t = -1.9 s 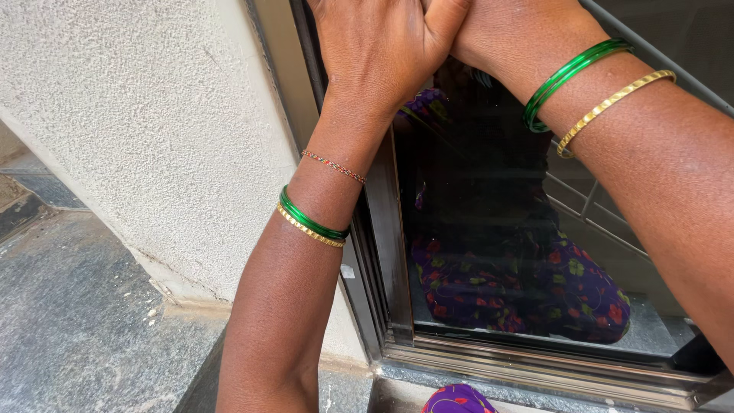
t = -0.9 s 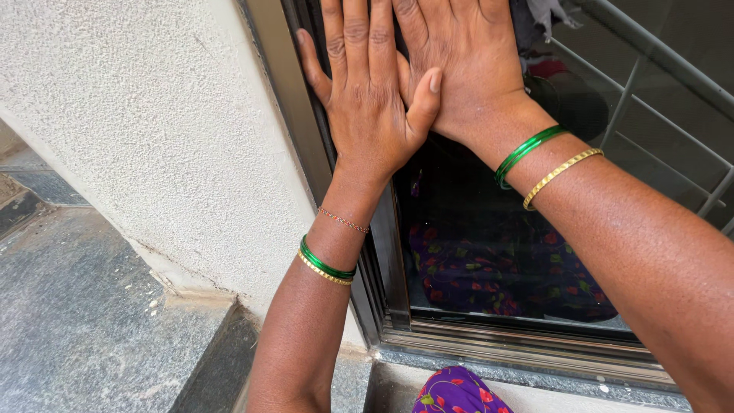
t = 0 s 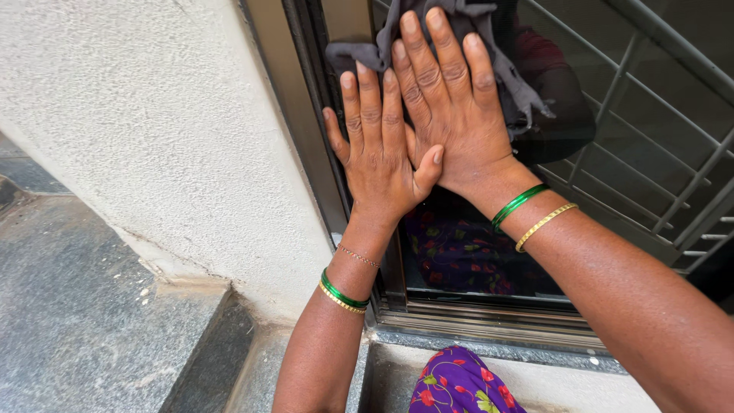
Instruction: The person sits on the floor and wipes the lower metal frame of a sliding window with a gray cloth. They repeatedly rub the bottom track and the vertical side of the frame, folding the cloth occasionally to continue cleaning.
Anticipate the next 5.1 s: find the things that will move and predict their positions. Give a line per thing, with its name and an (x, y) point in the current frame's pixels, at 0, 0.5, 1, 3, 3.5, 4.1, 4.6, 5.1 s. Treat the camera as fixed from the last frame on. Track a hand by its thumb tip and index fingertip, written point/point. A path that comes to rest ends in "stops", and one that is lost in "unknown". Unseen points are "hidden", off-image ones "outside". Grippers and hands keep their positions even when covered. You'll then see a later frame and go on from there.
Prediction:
gray cloth: (442, 48) (443, 153) (442, 248) hidden hidden outside outside (669, 278)
left hand: (437, 142)/(384, 77) (450, 223)/(403, 174) (468, 291)/(419, 257) unknown
right hand: (395, 106)/(408, 43) (416, 199)/(413, 152) (440, 276)/(419, 249) unknown

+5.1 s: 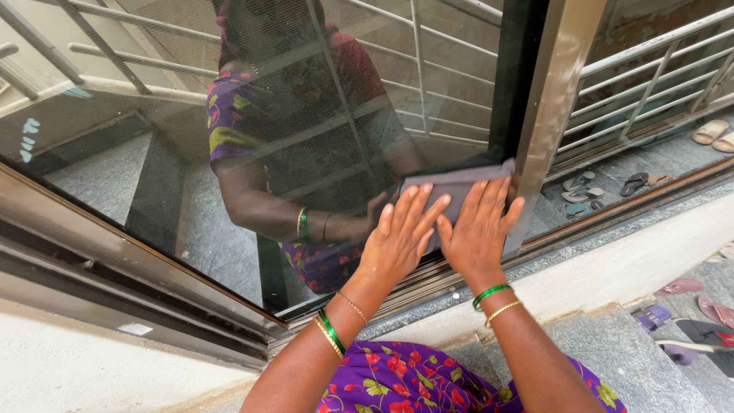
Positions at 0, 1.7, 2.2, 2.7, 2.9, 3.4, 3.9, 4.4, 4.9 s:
gray cloth: (456, 195) (390, 57) (250, 98) (93, 143) (115, 138) (230, 225) (310, 280) (326, 278) (275, 168)
left hand: (429, 229)/(446, 196) (364, 125)/(333, 57) unknown
right hand: (439, 214)/(482, 181) (359, 77)/outside unknown

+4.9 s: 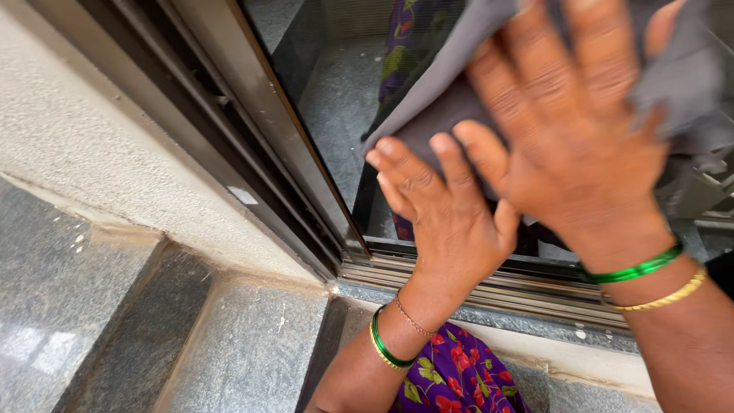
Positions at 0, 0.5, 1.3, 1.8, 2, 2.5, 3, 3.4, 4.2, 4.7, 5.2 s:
gray cloth: (539, 80) (664, 183) (439, 246) (402, 247) (407, 249) (442, 266) (520, 287) (463, 279) (618, 331) (501, 289) (515, 297)
left hand: (516, 190)/(435, 140) (634, 246)/(656, 205) (440, 293)/(412, 258) (419, 290)/(389, 258) (416, 290)/(392, 261) (406, 284)/(398, 254) (406, 285)/(409, 254) (410, 283)/(416, 252) (407, 279)/(415, 253) (405, 278)/(414, 252) (489, 322)/(509, 295)
right hand: (477, 130)/(494, 52) (653, 205)/(723, 172) (425, 266)/(413, 239) (395, 263)/(370, 238) (403, 271)/(380, 241) (450, 304)/(454, 278) (524, 313)/(549, 289) (469, 290)/(467, 268) (621, 341)/(639, 326) (501, 295)/(523, 291) (522, 311)/(533, 290)

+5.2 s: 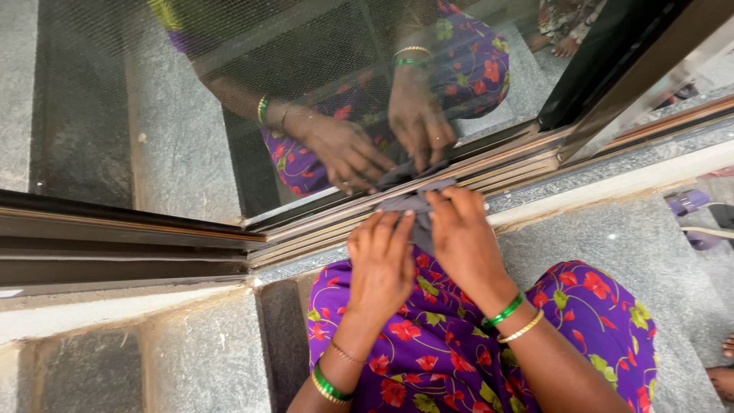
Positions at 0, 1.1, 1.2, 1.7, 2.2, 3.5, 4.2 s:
gray cloth: (417, 209) (415, 210) (384, 218) (285, 250) (463, 203) (640, 156) (729, 104)
left hand: (406, 248)/(407, 213) (410, 246)/(414, 215) (378, 253)/(384, 225) (290, 275)/(292, 259) (448, 234)/(458, 204) (607, 201)/(641, 167) (681, 161)/(711, 124)
right hand: (432, 217)/(431, 192) (428, 224)/(425, 202) (399, 234)/(395, 213) (309, 269)/(302, 244) (484, 223)/(477, 194) (660, 168)/(676, 150) outside

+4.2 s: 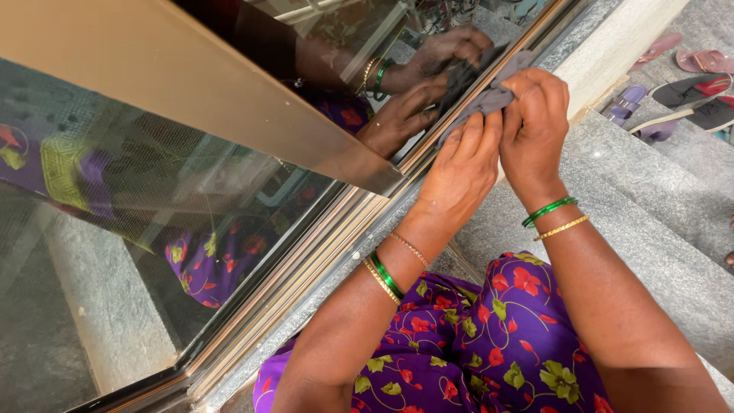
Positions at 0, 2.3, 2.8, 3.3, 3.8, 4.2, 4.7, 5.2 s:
gray cloth: (486, 100) outside outside (534, 71) (471, 132) (426, 183) (366, 242) (310, 292)
left hand: (485, 156)/(486, 119) outside (607, 62)/(612, 19) (517, 139)/(522, 97) (465, 192)/(465, 154) (422, 236)/(420, 203) (366, 290)/(364, 259) (322, 340)/(312, 310)
right hand: (510, 97)/(509, 89) outside outside (570, 70)/(557, 51) (499, 129)/(488, 110) (448, 180)/(435, 162) (383, 237)/(369, 223) (326, 285)/(312, 276)

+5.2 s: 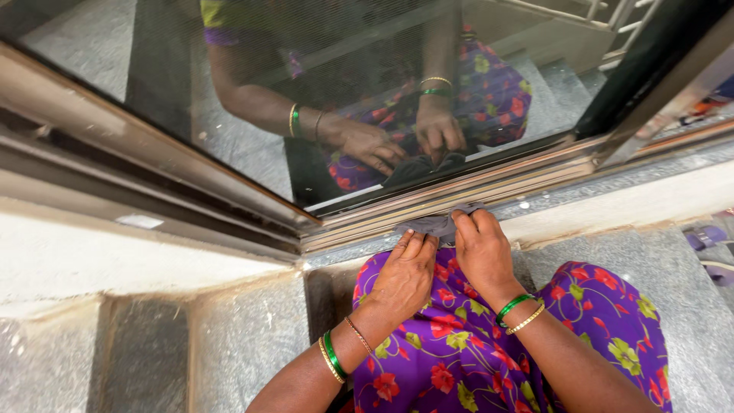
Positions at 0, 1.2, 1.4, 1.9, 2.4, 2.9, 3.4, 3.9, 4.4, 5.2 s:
gray cloth: (439, 226) (287, 269) (292, 270) (367, 246) (463, 223) (560, 196) (644, 178) (655, 157) outside outside
left hand: (427, 273)/(428, 243) (310, 291)/(307, 286) (315, 289)/(310, 285) (383, 271)/(377, 259) (472, 254)/(465, 236) (552, 239)/(554, 210) (613, 229)/(626, 196) (616, 229)/(620, 194) (704, 203)/(725, 152) outside
right hand: (459, 227)/(454, 213) (310, 282)/(301, 272) (316, 281)/(308, 271) (390, 252)/(383, 245) (495, 234)/(480, 216) (588, 196)/(581, 188) (670, 184)/(683, 169) (654, 167)/(674, 144) outside outside

